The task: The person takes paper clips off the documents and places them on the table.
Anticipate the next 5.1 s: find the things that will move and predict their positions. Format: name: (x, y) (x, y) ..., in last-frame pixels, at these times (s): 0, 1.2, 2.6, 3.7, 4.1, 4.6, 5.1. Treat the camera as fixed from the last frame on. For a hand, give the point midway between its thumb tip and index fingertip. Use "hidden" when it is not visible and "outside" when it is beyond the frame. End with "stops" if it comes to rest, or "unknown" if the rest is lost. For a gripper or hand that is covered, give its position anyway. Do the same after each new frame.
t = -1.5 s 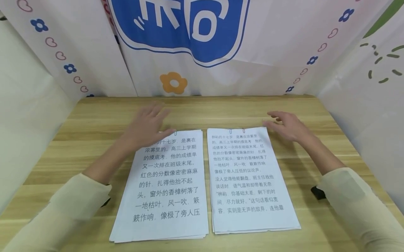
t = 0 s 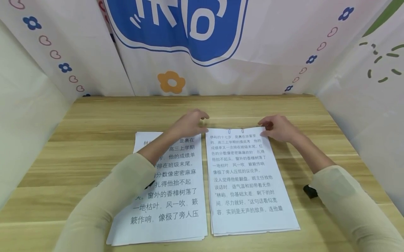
left hand: (203, 124) (208, 127) (208, 130) (212, 130) stops
right hand: (254, 129) (254, 131) (257, 130) (259, 129) (254, 126) (245, 124) (240, 124)

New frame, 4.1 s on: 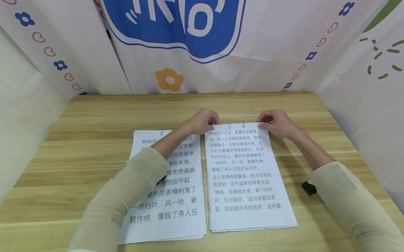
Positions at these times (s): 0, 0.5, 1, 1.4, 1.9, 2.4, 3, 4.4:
right hand: (253, 124) (244, 122) (239, 122) stops

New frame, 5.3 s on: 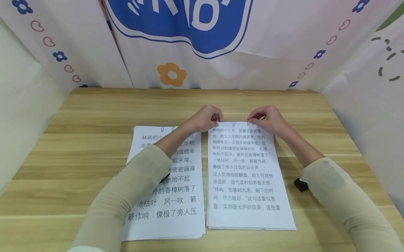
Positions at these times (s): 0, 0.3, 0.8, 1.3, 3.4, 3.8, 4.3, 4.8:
red paper clip: (248, 123) (248, 122) (247, 121) (248, 121) (249, 119) (249, 118) stops

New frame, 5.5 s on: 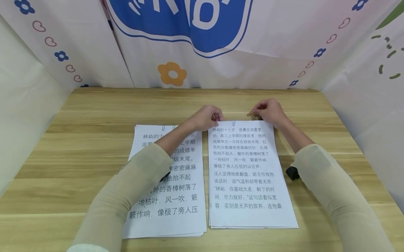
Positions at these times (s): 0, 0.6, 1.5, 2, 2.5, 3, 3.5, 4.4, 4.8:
right hand: (247, 112) (248, 114) (248, 114) (248, 113) (248, 114) (248, 113) (248, 113) (238, 112) (231, 115)

